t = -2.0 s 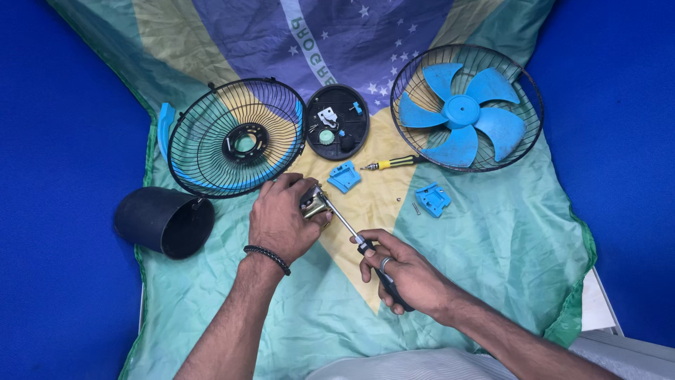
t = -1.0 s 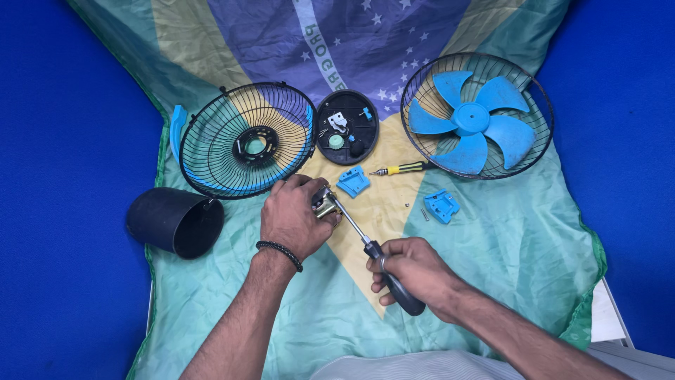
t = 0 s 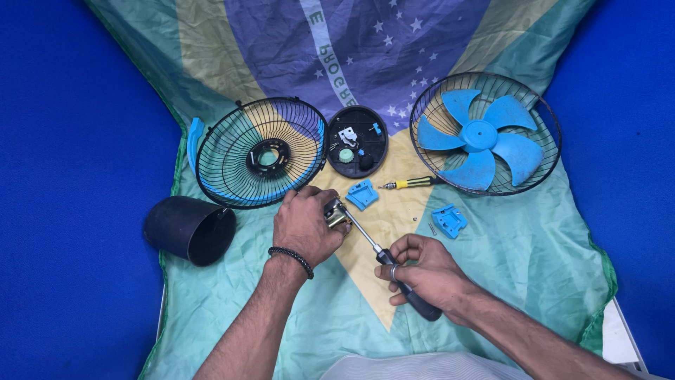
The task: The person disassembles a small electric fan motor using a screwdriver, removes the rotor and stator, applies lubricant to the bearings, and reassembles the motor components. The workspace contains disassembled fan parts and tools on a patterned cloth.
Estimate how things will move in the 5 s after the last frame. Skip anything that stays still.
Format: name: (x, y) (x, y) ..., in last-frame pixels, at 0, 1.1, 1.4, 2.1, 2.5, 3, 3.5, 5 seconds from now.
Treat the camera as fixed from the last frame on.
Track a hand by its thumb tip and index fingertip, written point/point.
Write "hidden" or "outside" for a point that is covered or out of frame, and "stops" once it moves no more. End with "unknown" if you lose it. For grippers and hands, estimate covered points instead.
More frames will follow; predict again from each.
black-handled screwdriver: (386, 259) (383, 262) (384, 264) (386, 263) (385, 266) (385, 266) (385, 267) (429, 286)
metal fan motor: (334, 214) (335, 214) (336, 214) (336, 214) (332, 234) (328, 232) stops
left hand: (345, 230)/(334, 198) (345, 228)/(334, 200) (345, 227)/(335, 200) (345, 229)/(329, 204) (339, 213)/(327, 209) (330, 201)/(325, 197) (327, 201)/(329, 199) (383, 223)/(383, 222)
right hand: (382, 270)/(390, 265) (360, 265)/(372, 255) (387, 256)/(368, 265) (378, 257)/(370, 264) (381, 269)/(369, 263) (384, 258)/(369, 269) (377, 280)/(376, 268) (420, 296)/(410, 294)

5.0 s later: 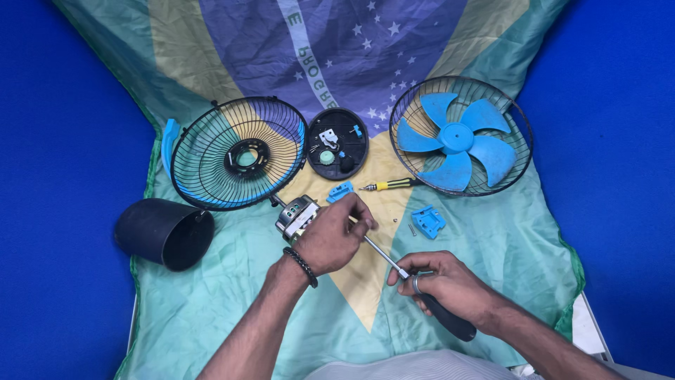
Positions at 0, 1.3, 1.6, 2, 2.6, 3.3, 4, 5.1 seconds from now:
black-handled screwdriver: (411, 281) (445, 269) (459, 259) (433, 268) (410, 248) (386, 258) (390, 257) (373, 270)
small metal bolt: (354, 220) hidden hidden (389, 205) stops
left hand: (366, 221)/(365, 220) (411, 259)/(410, 252) (403, 264)/(416, 250) (402, 286)/(393, 239) (357, 266)/(348, 226) (318, 233)/(307, 194) (317, 235)/(285, 185) (320, 245)/(314, 202)
right hand: (403, 291)/(393, 289) (443, 279)/(446, 267) (453, 270)/(457, 255) (427, 280)/(433, 265) (405, 260)/(409, 243) (382, 269)/(383, 255) (378, 266)/(385, 254) (365, 265)/(346, 265)

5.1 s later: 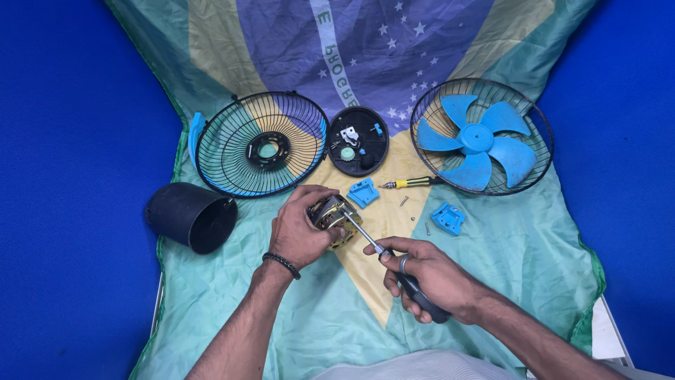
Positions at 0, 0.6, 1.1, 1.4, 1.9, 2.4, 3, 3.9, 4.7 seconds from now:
right hand: (385, 256)/(366, 257) (399, 252)/(373, 273) (391, 269)/(393, 260) (399, 254)/(389, 278) (405, 255)/(387, 274) (401, 256)/(388, 273) (394, 258)/(397, 257) (402, 241)/(391, 266) (399, 242)/(396, 260)

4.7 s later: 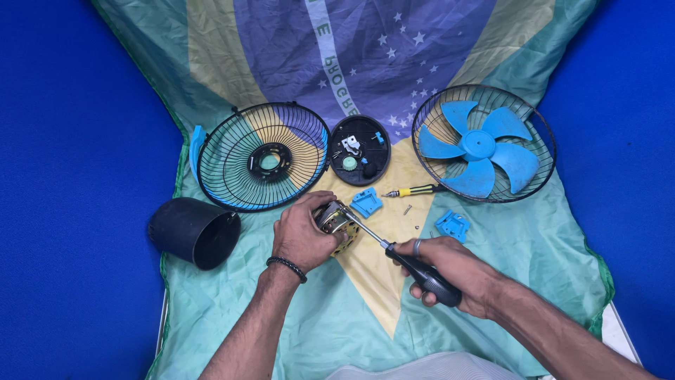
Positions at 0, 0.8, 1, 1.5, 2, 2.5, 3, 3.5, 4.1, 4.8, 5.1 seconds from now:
black-handled screwdriver: (399, 254) (398, 256) (399, 256) (398, 258) (397, 263) (397, 265) (396, 266) (399, 266) (397, 270) (400, 265) (406, 267)
left hand: (342, 238)/(333, 199) (343, 240)/(333, 201) (344, 239)/(333, 200) (342, 240)/(333, 201) (341, 240)/(335, 202) (343, 242)/(336, 204) (345, 242)/(336, 203) (343, 242)/(336, 204) (345, 242)/(338, 206) (345, 243)/(336, 205) (354, 246)/(340, 205)
right hand: (403, 248)/(401, 266) (398, 252)/(397, 272) (407, 253)/(397, 272) (404, 257)/(393, 269) (400, 254)/(389, 272) (397, 253)/(387, 269) (391, 259)/(384, 267) (393, 252)/(382, 266) (388, 257)/(383, 270) (379, 262)/(385, 267) (381, 272)/(393, 260)

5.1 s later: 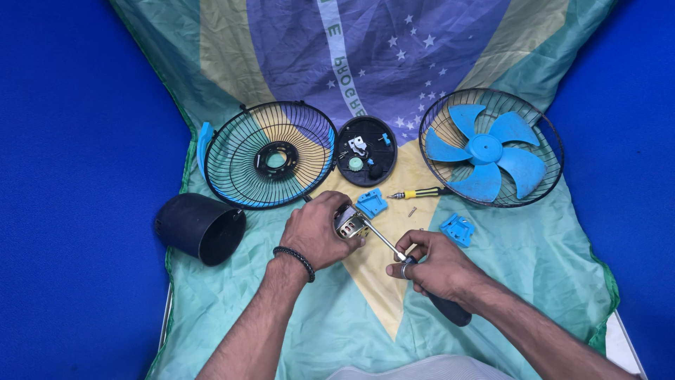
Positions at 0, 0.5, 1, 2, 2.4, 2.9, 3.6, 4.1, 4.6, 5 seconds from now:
black-handled screwdriver: (411, 268) (416, 273) (424, 273) (423, 271) (416, 249) (390, 226) (379, 222) (376, 225) (407, 240) (481, 249)
metal fan motor: (349, 225) (349, 236) (349, 239) (344, 231) (344, 231) (339, 233) (344, 240) (345, 232) stops
small metal bolt: hidden hidden hidden (319, 199) (316, 200) (322, 207) hidden hidden (348, 229) hidden
left hand: (360, 245)/(346, 205) (353, 218)/(345, 212) (347, 221)/(342, 218) (335, 196)/(333, 198) (317, 198)/(315, 195) (323, 208)/(326, 203) (343, 213)/(339, 214) (334, 210)/(335, 213) (350, 231)/(347, 225) (422, 255)/(430, 243)
right hand: (386, 272)/(399, 261) (398, 279)/(405, 274) (407, 276)/(411, 272) (402, 258)/(407, 265) (396, 241)/(398, 245) (362, 226)/(363, 218) (367, 223)/(366, 225) (363, 227)/(370, 226) (389, 235)/(398, 242) (464, 247)/(462, 247)

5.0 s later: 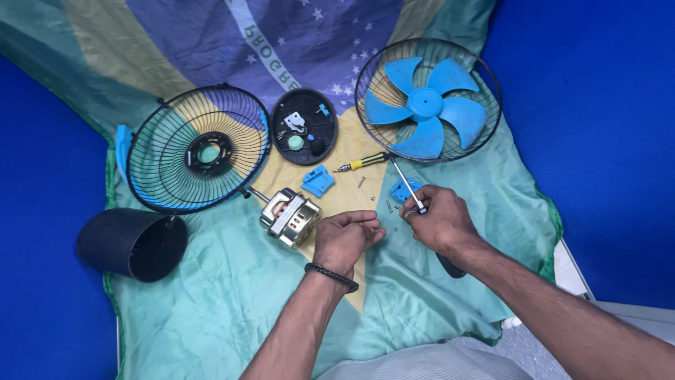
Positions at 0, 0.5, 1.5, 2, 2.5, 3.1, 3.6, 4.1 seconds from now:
black-handled screwdriver: (425, 213) (415, 206) (432, 190) (428, 203) (362, 248) (345, 256) (335, 258) (335, 259)
left hand: (369, 230)/(376, 216) (383, 207)/(382, 203) (307, 235)/(290, 193) (306, 236)/(282, 187) (299, 235)/(278, 197) (297, 235)/(280, 195) (293, 238)/(278, 198) (291, 240)/(276, 197)
right hand: (409, 214)/(408, 215) (402, 207)/(405, 204) (428, 196)/(415, 171) (420, 208)/(412, 185) (351, 241)/(341, 234) (334, 241)/(322, 245) (327, 239)/(311, 247) (328, 238)/(313, 253)

